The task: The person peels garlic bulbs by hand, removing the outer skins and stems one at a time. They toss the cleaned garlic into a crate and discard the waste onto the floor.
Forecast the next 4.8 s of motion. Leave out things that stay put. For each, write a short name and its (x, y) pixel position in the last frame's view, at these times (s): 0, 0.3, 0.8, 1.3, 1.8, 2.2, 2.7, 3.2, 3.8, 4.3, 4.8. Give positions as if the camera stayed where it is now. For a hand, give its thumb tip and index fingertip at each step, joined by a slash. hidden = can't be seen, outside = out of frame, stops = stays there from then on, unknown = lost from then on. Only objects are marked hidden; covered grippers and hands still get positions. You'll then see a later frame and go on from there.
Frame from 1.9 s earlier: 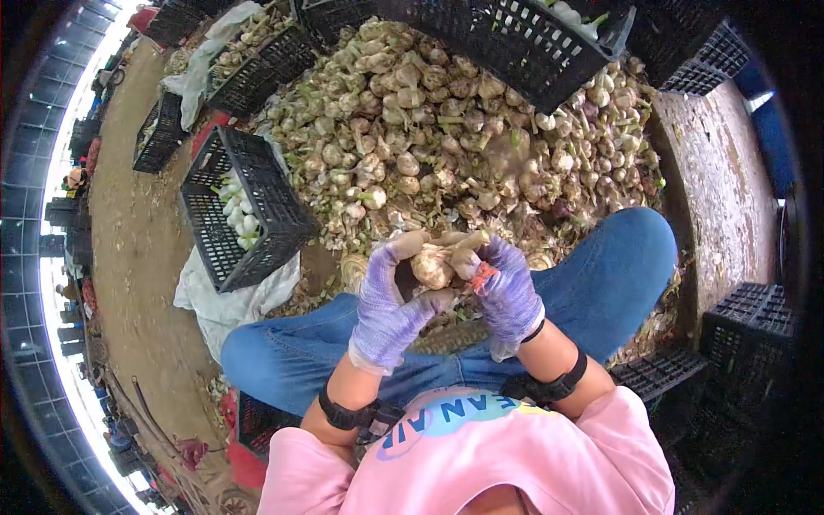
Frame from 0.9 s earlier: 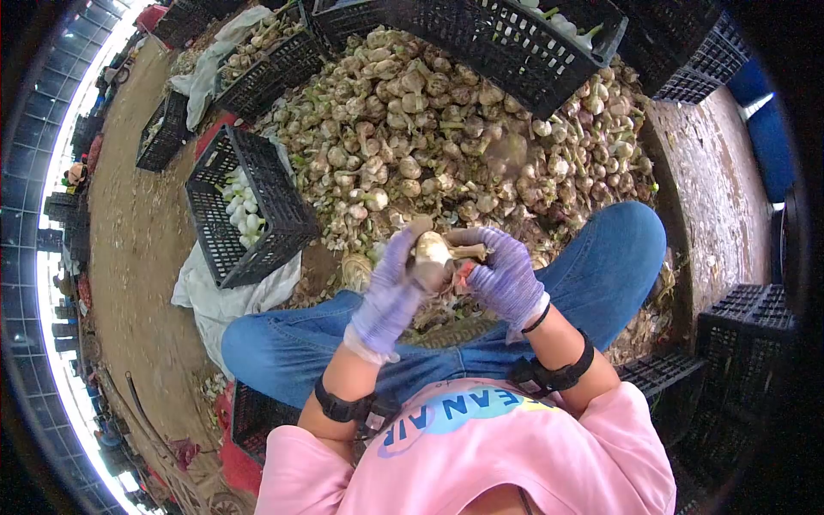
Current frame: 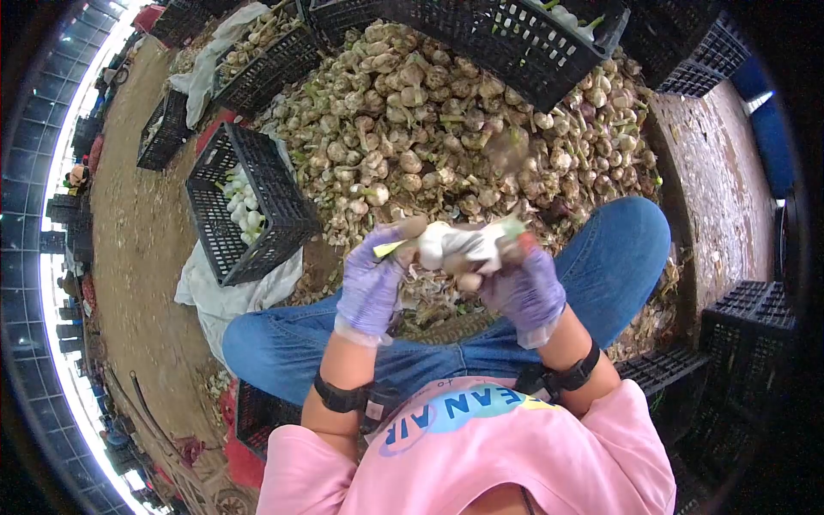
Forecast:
garlic bulb with thin stem: (435, 246) (387, 218) hidden hidden hidden hidden hidden hidden hidden hidden hidden
purple-tinged garlic bulb: hidden hidden hidden (475, 202) (441, 240) (428, 275) (417, 274) (437, 264) (421, 271) (423, 263) (426, 263)
left hand: (420, 249)/(419, 231) (366, 228)/(378, 207) (463, 63)/(457, 51) (469, 203)/(472, 193) (467, 276)/(437, 211) (447, 301)/(424, 237) (395, 260)/(431, 238) (454, 298)/(427, 233) (414, 264)/(411, 228) (444, 295)/(411, 225) (444, 299)/(417, 225)
right hand: (523, 243)/(467, 233) (568, 230)/(533, 189) (466, 272)/(451, 247) (507, 211)/(505, 191) (474, 243)/(460, 225) (449, 265)/(444, 242) (455, 275)/(451, 250) (461, 269)/(440, 239) (458, 276)/(450, 252) (477, 247)/(469, 233) (495, 242)/(474, 227)

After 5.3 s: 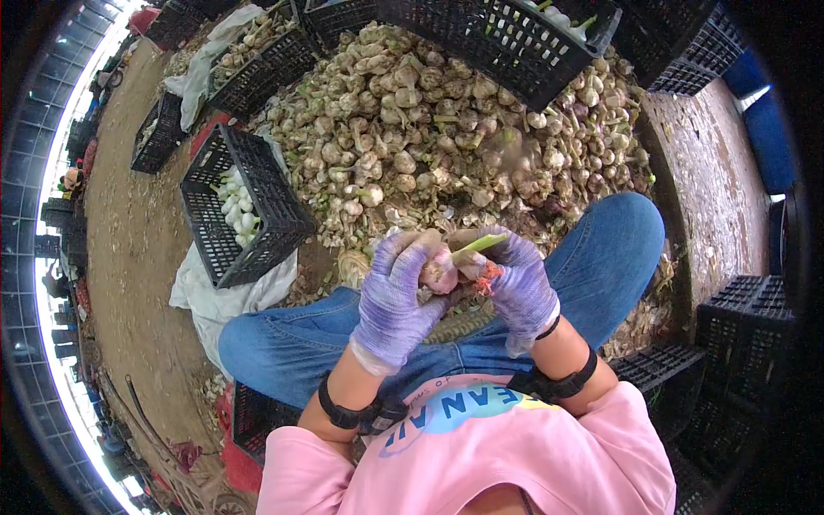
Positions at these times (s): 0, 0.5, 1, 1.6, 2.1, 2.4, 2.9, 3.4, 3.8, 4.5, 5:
purple-tinged garlic bulb: (436, 270) (436, 275) (438, 280) (434, 256) (436, 258) (430, 264) (436, 273) (427, 265) (426, 273) (429, 255) (424, 221)
left hand: (446, 287)/(436, 238) (450, 294)/(439, 239) (437, 301)/(443, 244) (461, 279)/(422, 243) (444, 293)/(424, 227) (437, 298)/(424, 230) (449, 304)/(429, 241) (443, 299)/(418, 228) (454, 302)/(420, 246) (399, 260)/(413, 229) (396, 227)/(414, 203)
right hand: (464, 259)/(456, 236) (463, 272)/(454, 252) (500, 274)/(455, 256) (456, 271)/(463, 243) (474, 262)/(468, 251) (477, 239)/(472, 223) (471, 259)/(462, 249) (469, 252)/(461, 232) (461, 272)/(455, 244) (482, 241)/(476, 238) (460, 233)/(455, 199)

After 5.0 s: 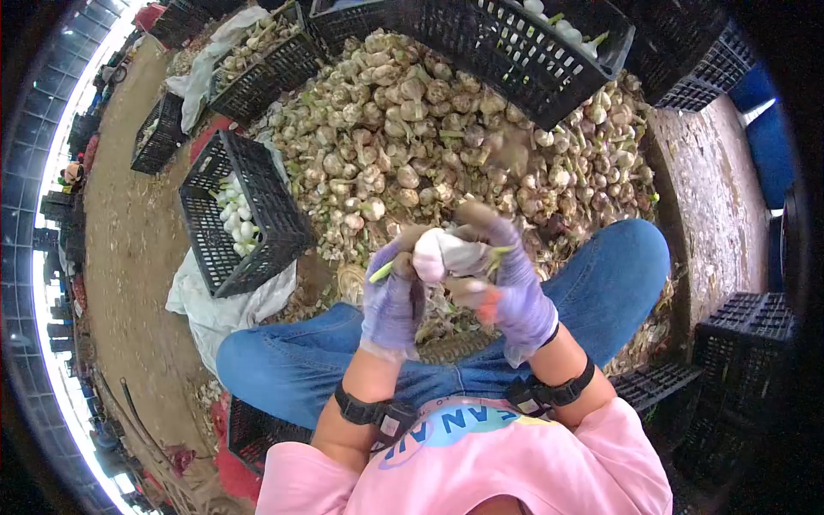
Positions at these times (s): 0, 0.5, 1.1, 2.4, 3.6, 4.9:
purple-tinged garlic bulb: (433, 255) (338, 225) hidden hidden hidden hidden
garlic bulb with long green stem: hidden hidden (376, 177) (435, 301) (428, 299) (439, 296)
left hand: (403, 261)/(421, 231) (312, 224)/(330, 213) (378, 164)/(359, 171) (453, 327)/(428, 277) (429, 300)/(440, 266) (428, 320)/(418, 295)
right hand: (471, 273)/(466, 235) (446, 248)/(445, 239) (446, 247)/(443, 231) (479, 302)/(458, 280) (470, 295)/(451, 277) (476, 283)/(467, 279)

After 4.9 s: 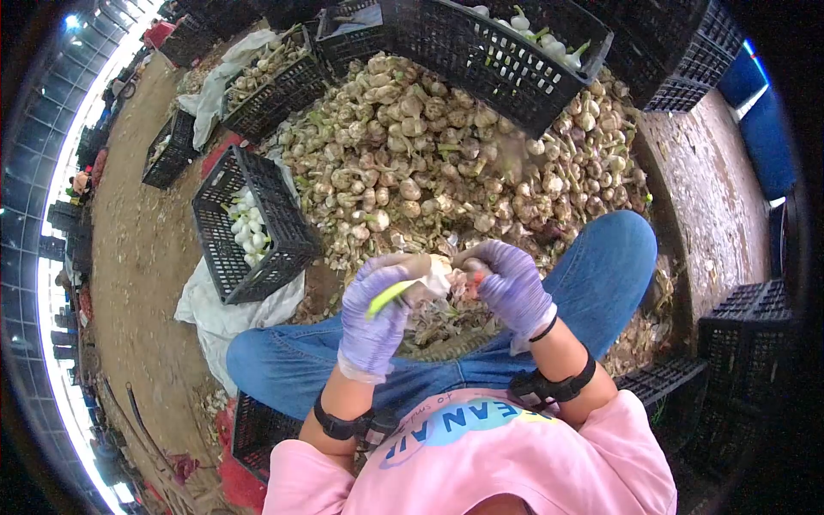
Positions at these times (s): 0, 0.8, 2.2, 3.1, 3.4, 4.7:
garlic bulb with long green stem: (434, 276) (433, 274) (414, 298) (416, 237) (481, 5) hidden
left hand: (424, 292)/(415, 271) (430, 290)/(421, 269) (409, 275)/(418, 262) (398, 216)/(412, 215) (423, 5)/(441, 5) (446, 281)/(419, 231)
right hand: (467, 266)/(460, 264) (454, 294)/(458, 272) (475, 261)/(470, 233) (460, 222)/(461, 188) (456, 226)/(447, 222) (450, 247)/(435, 229)

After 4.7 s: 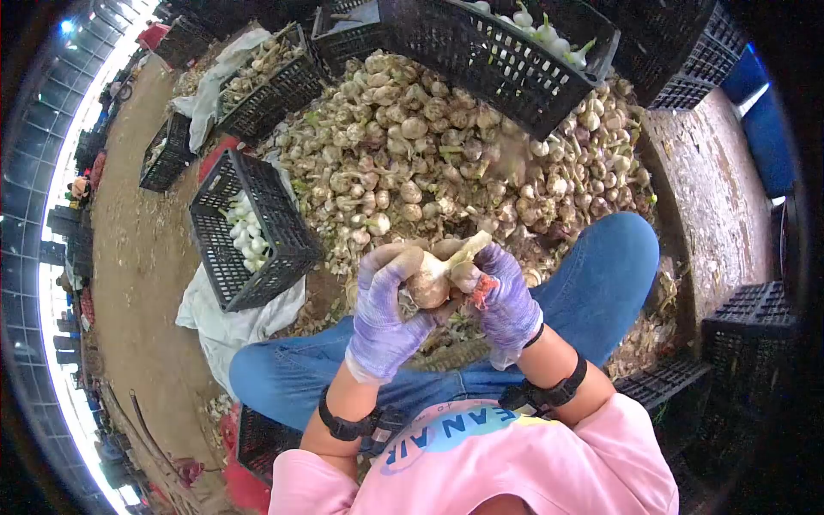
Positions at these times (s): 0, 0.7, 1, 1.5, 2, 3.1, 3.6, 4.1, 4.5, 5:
garlic bulb with short stem: (429, 283) (407, 305) (415, 292) (426, 291) (416, 301) (413, 350) (403, 293) (418, 286) (422, 278) (260, 180)
left hand: (451, 301)/(423, 256) (360, 289)/(427, 279) (405, 314)/(415, 257) (401, 288)/(405, 256) (422, 322)/(423, 267) (408, 325)/(420, 262) (383, 268)/(406, 256) (394, 269)/(393, 257) (400, 258)/(393, 243) (320, 172)/(318, 178)
right hand: (456, 271)/(439, 247) (440, 307)/(440, 288) (442, 302)/(435, 282) (456, 298)/(448, 280) (464, 317)/(450, 296) (446, 356)/(424, 318) (451, 336)/(441, 324) (427, 317)/(427, 287) (437, 287)/(438, 273) (441, 269)/(438, 254)

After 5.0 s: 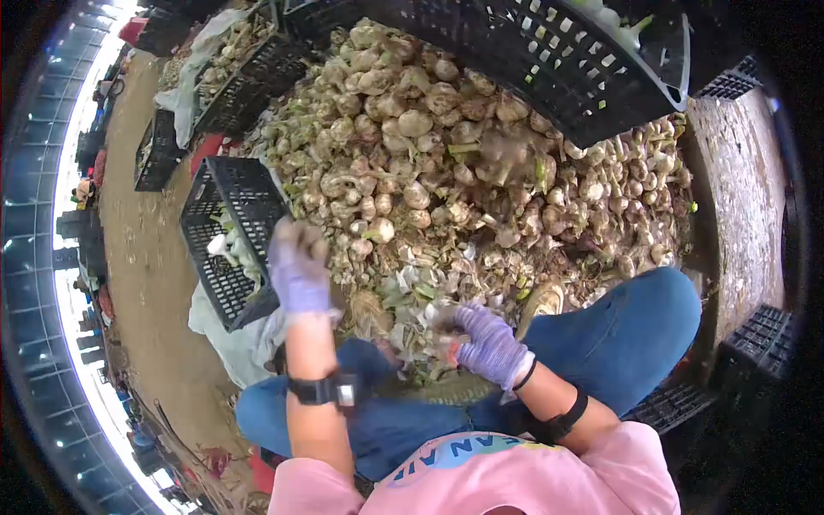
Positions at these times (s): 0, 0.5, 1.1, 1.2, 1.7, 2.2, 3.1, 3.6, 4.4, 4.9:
large garlic bulb with thick stem: (415, 124) (421, 135) (416, 400) (411, 421) (384, 440) (409, 445) (354, 382) (415, 406) (202, 291) hidden
left hand: (287, 225)/(291, 220) (433, 143)/(406, 123) (428, 422)/(409, 384) (434, 443)/(407, 394) (367, 458)/(398, 390) (376, 468)/(422, 398) (305, 389)/(338, 350) (379, 373)/(419, 368) (241, 301)/(257, 285) (435, 274)/(428, 252)
right hand: (445, 344)/(443, 318) (484, 290)/(480, 268) (442, 381)/(441, 364) (437, 411)/(437, 392) (436, 445)/(428, 419) (494, 437)/(443, 397) (472, 441)/(481, 394) (442, 437)/(444, 419) (450, 367)/(448, 356) (477, 325)/(476, 289)

